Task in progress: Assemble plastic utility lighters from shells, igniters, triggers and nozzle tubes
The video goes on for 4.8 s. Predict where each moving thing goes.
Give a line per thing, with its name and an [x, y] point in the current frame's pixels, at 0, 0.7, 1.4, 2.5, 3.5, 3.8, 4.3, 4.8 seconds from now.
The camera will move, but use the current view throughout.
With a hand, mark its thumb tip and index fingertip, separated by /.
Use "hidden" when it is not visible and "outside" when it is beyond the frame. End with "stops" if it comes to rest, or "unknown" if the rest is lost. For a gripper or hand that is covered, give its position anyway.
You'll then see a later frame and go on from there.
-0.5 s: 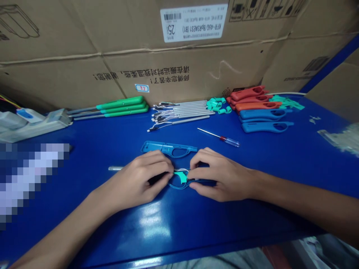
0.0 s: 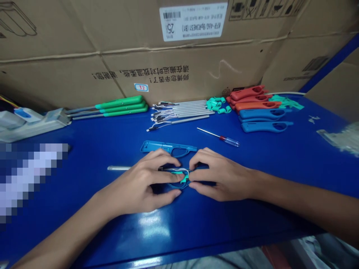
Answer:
left hand: [178, 191]/[188, 182] [178, 190]/[188, 181] [178, 188]/[188, 180] [179, 187]/[188, 180] [179, 187]/[187, 179] [179, 187]/[186, 179] [185, 185]/[189, 173] [166, 171]/[172, 166]
right hand: [193, 184]/[189, 184] [191, 185]/[183, 174] [191, 183]/[182, 175] [191, 182]/[182, 175] [191, 182]/[183, 175] [191, 183]/[182, 174] [192, 171]/[188, 173] [192, 167]/[190, 173]

